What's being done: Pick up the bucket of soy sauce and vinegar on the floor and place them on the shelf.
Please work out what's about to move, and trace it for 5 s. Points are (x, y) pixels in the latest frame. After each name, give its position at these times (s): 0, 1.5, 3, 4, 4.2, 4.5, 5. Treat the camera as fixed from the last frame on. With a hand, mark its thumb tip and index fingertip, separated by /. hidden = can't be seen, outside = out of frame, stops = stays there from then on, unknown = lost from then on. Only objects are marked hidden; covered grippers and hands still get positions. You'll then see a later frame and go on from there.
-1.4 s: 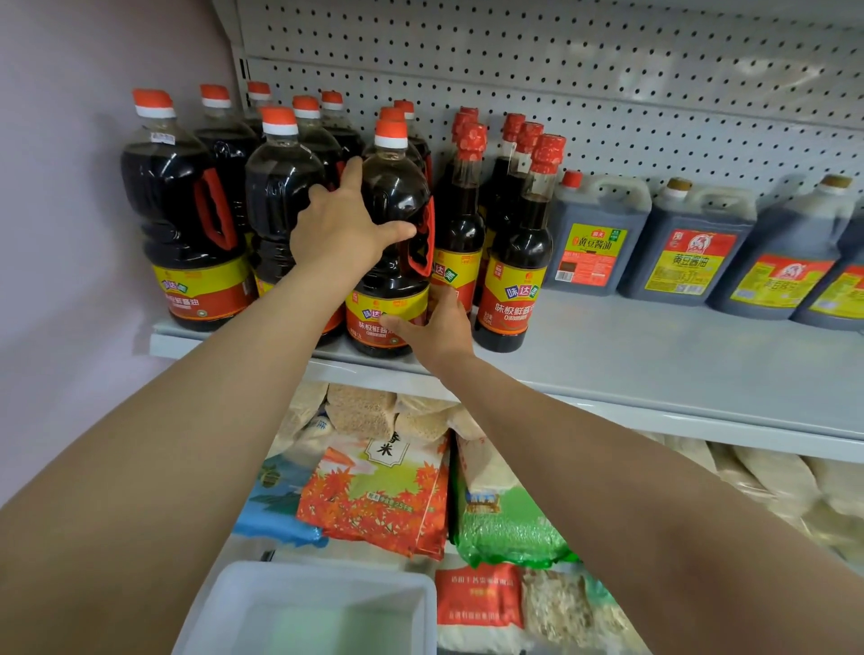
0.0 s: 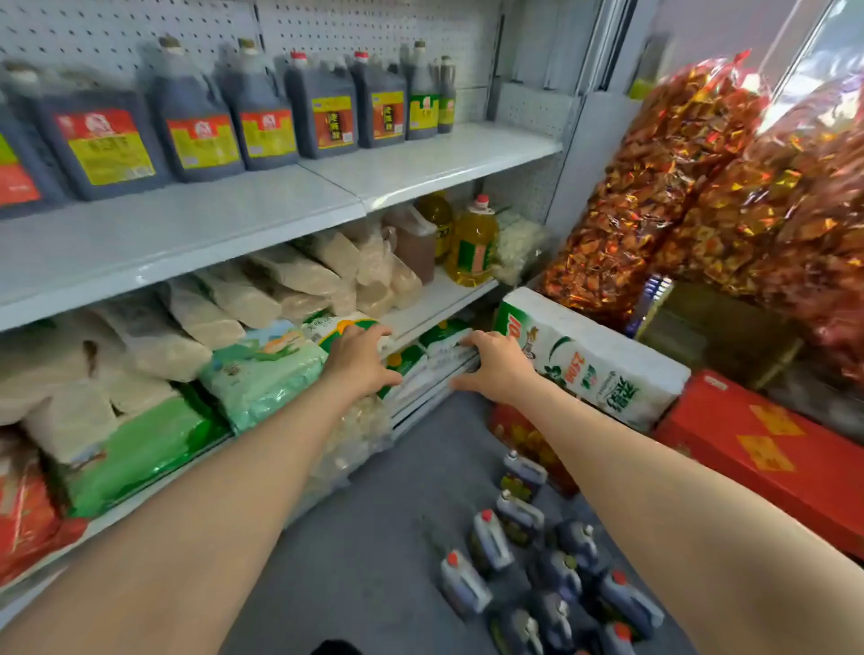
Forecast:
rectangular soy sauce jug with red cap: (464, 583) (464, 583) (465, 586) (427, 542) (436, 491) (421, 389) (268, 214)
left hand: (402, 381)/(387, 332) (446, 581)/(451, 550) (444, 585)/(462, 554) (421, 521)/(415, 522) (426, 486)/(420, 469) (409, 389)/(398, 368) (253, 225)/(229, 181)
right hand: (447, 382)/(463, 343) (474, 625)/(501, 614) (459, 613)/(479, 603) (441, 551)/(442, 551) (449, 499)/(453, 498) (440, 413)/(444, 396) (306, 252)/(308, 228)

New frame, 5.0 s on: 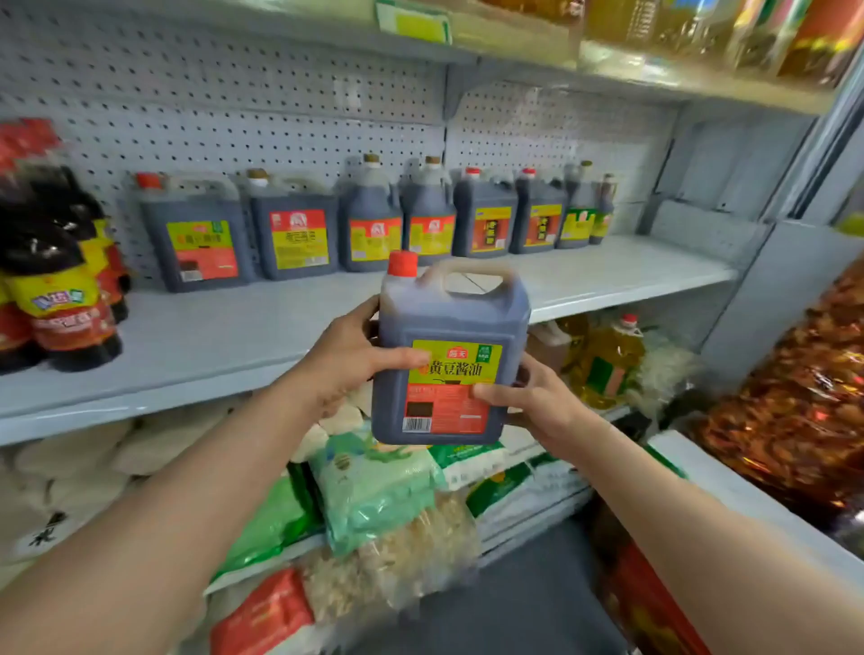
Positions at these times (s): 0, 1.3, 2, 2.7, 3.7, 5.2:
rectangular soy sauce jug with red cap: (450, 354) (208, 253) (202, 233) stops
left hand: (430, 363)/(415, 311) (185, 259)/(155, 232) (238, 252)/(178, 233) (550, 492)/(544, 438) outside outside
right hand: (474, 395)/(476, 362) (224, 277)/(235, 254) (307, 279)/(333, 256) (611, 518)/(635, 480) outside outside

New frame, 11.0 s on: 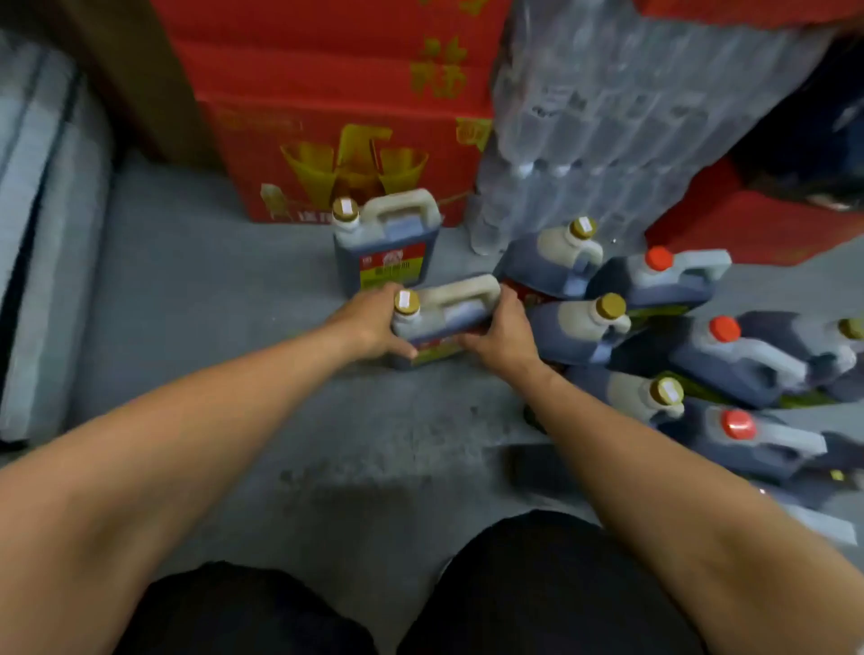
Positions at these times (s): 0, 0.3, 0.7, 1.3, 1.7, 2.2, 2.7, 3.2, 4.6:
rectangular soy sauce jug with gold cap: (443, 321) (430, 344) (428, 344) (418, 362) (346, 449) hidden hidden hidden hidden
left hand: (418, 360)/(402, 303) (401, 361)/(400, 300) (403, 360)/(395, 294) (390, 370)/(379, 329) (288, 458)/(271, 404) unknown
right hand: (457, 341)/(489, 297) (448, 379)/(477, 341) (434, 377)/(459, 357) (434, 413)/(447, 386) (384, 514)/(403, 464) unknown

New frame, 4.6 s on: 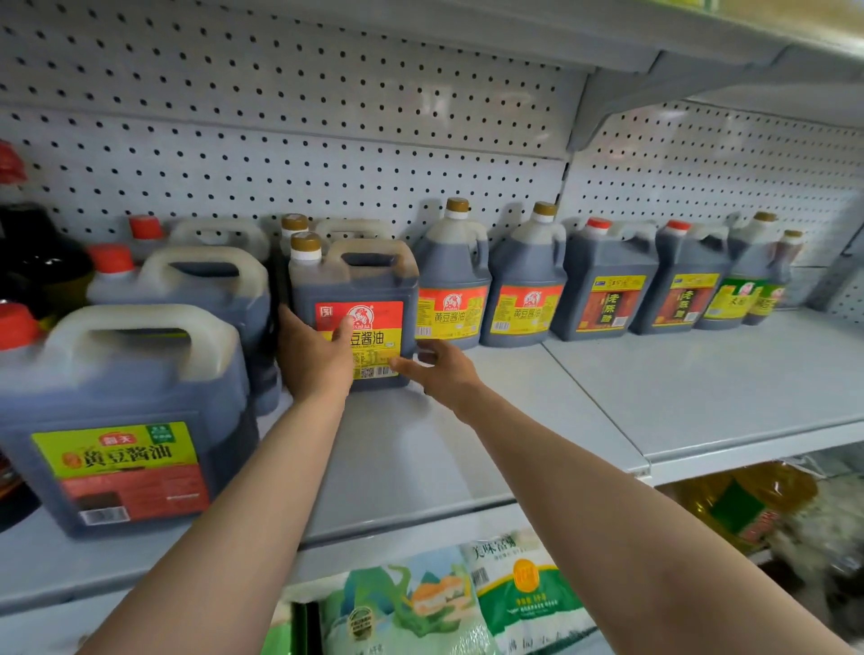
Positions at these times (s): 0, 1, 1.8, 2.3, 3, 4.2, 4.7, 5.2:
rectangular soy sauce jug with gold cap: (355, 313) hidden hidden hidden hidden hidden hidden (349, 291)
rectangular soy sauce jug with gold cap: outside outside outside outside outside outside outside (692, 590)
left hand: (346, 314)/(283, 303) outside outside outside outside outside outside outside/(675, 546)
right hand: (389, 358)/(418, 344) outside outside outside outside outside outside outside/(729, 646)

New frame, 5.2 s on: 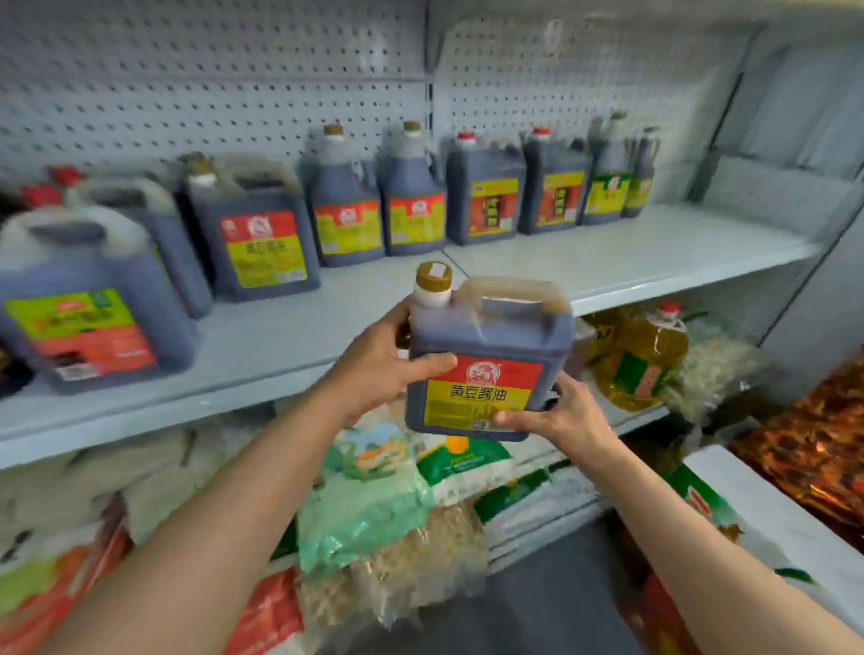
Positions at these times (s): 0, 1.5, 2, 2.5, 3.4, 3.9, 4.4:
rectangular soy sauce jug with gold cap: (486, 359) (286, 267) (284, 265) (284, 265) hidden hidden hidden
left hand: (454, 366)/(445, 313) (236, 247)/(199, 222) (274, 319)/(215, 302) (541, 511)/(519, 431) outside outside outside
right hand: (492, 424)/(510, 389) (287, 306)/(312, 289) (340, 330)/(369, 299) (641, 551)/(680, 496) outside outside outside

